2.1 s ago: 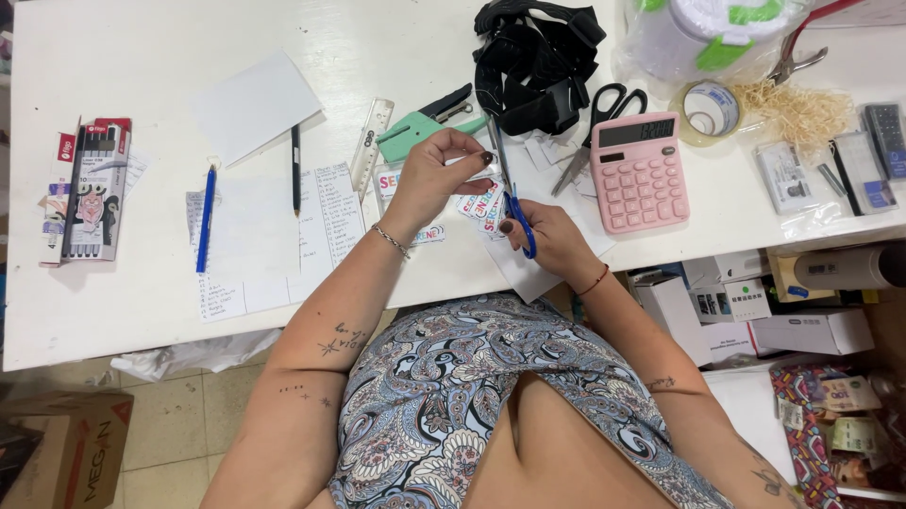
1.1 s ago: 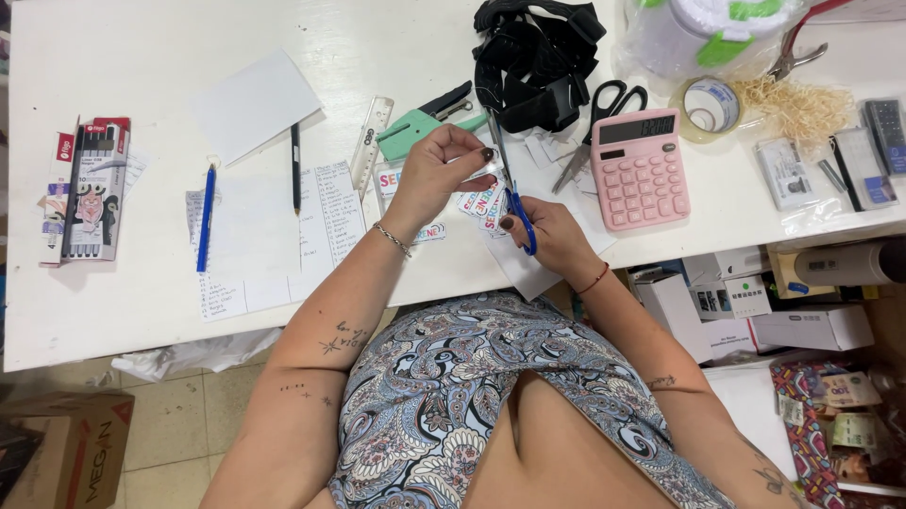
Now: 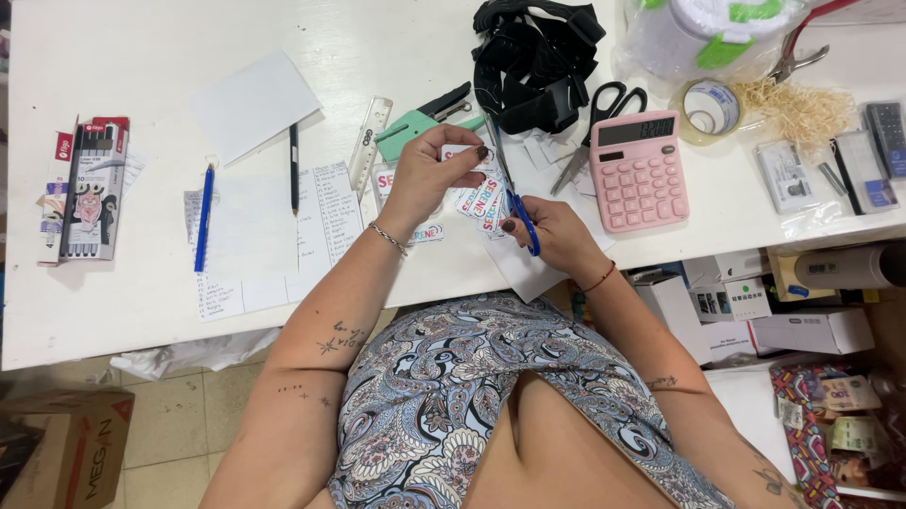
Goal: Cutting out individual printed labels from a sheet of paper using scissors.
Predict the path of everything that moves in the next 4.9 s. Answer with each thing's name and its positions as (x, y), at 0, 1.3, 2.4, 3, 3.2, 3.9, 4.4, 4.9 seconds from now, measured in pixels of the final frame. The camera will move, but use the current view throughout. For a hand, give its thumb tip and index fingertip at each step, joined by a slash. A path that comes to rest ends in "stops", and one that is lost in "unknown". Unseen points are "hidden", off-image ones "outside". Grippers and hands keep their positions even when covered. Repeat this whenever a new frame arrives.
blue-handled scissors: (514, 199) (515, 199) (522, 200) (519, 201) (521, 195) (516, 191) (525, 172) (525, 174)
printed SERENE label: (466, 156) (466, 155) (463, 146) (464, 145) (457, 141) (418, 170) (425, 159) (407, 152)
left hand: (484, 150)/(476, 141) (484, 153)/(477, 140) (480, 150)/(464, 116) (475, 145)/(468, 129) (463, 132)/(466, 119) (417, 176)/(419, 164) (420, 183)/(422, 183) (398, 179)/(404, 173)
right hand: (502, 217)/(517, 235) (503, 214)/(521, 235) (509, 215)/(532, 235) (505, 215)/(518, 237) (508, 209)/(518, 232) (501, 207)/(508, 226) (508, 187)/(509, 203) (505, 188)/(506, 202)

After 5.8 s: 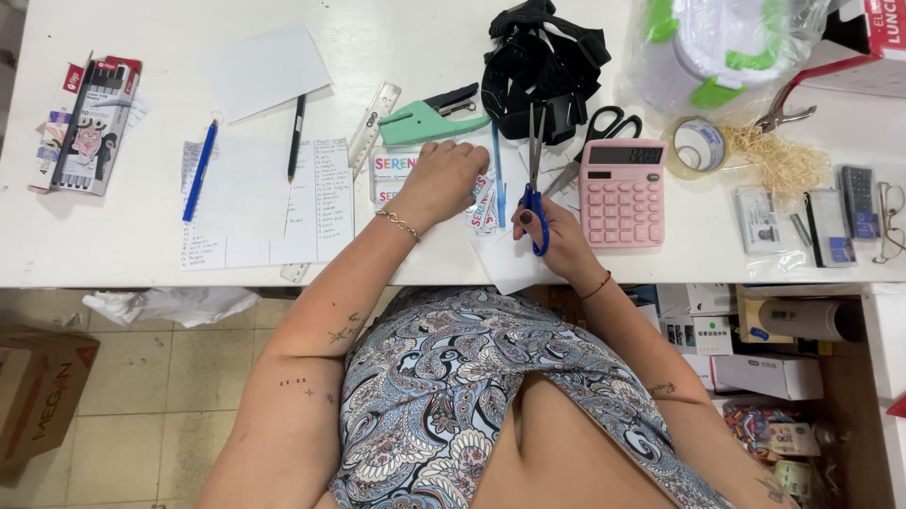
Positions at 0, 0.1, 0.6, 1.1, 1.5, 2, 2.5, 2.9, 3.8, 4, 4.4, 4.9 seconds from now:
blue-handled scissors: (532, 194) (532, 196) (503, 227) (504, 228) (505, 224) stops
printed SERENE label: (481, 191) (477, 187) (464, 162) (471, 170) (472, 170) (470, 170) (467, 170) (467, 171) (483, 180) (482, 181) (471, 198) (479, 204)
left hand: (466, 200)/(477, 173) (462, 185)/(473, 168) (464, 184)/(461, 151) (476, 191)/(469, 159) (479, 191)/(471, 162) (474, 192)/(466, 164) (472, 191)/(462, 163) (472, 193)/(463, 164) (487, 203)/(480, 172) (488, 204)/(482, 174) (471, 198)/(473, 184) (482, 203)/(485, 186)
right hand: (518, 210)/(514, 230) (517, 211)/(514, 231) (493, 251)/(500, 254) (495, 253)/(496, 254) (495, 249)/(493, 253) (494, 251)/(504, 258) (496, 251)/(511, 261) (495, 247)/(519, 259) (494, 236)/(515, 253) (494, 235)/(515, 254) (494, 245)/(498, 254) (498, 244)/(503, 251)

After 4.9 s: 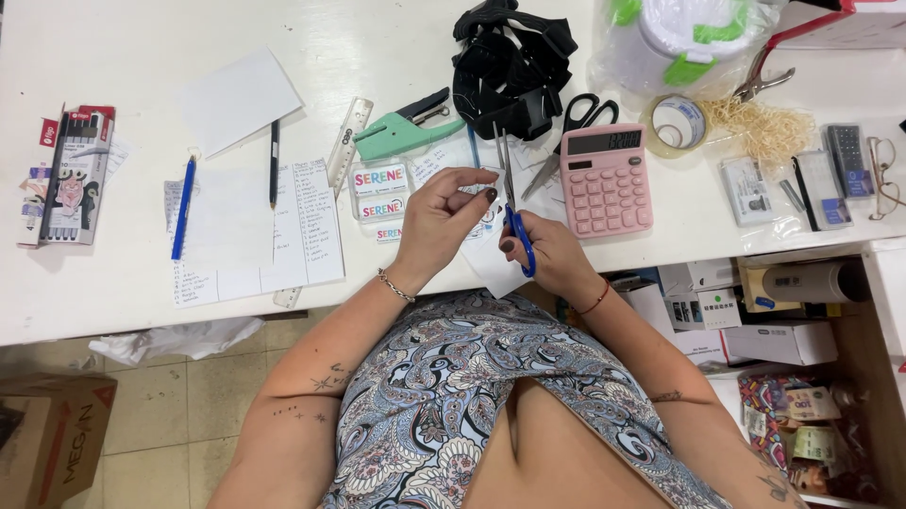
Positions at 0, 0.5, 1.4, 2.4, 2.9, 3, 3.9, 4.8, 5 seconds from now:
printed SERENE label: (484, 195) (486, 195) (471, 177) (469, 176) (471, 177) (471, 176) (475, 185) (460, 166) (458, 163)
left hand: (486, 195)/(490, 178) (489, 197)/(493, 178) (468, 181)/(475, 168) (467, 181)/(472, 169) (469, 178)/(475, 167) (470, 176)/(471, 159) (491, 181)/(492, 189) (468, 177)/(466, 187) (468, 174)/(466, 186)
right hand: (500, 238)/(505, 246) (499, 237)/(507, 248) (502, 246)/(515, 249) (503, 244)/(518, 249) (505, 242)/(524, 254) (506, 241)/(526, 253) (501, 239)/(514, 248) stops

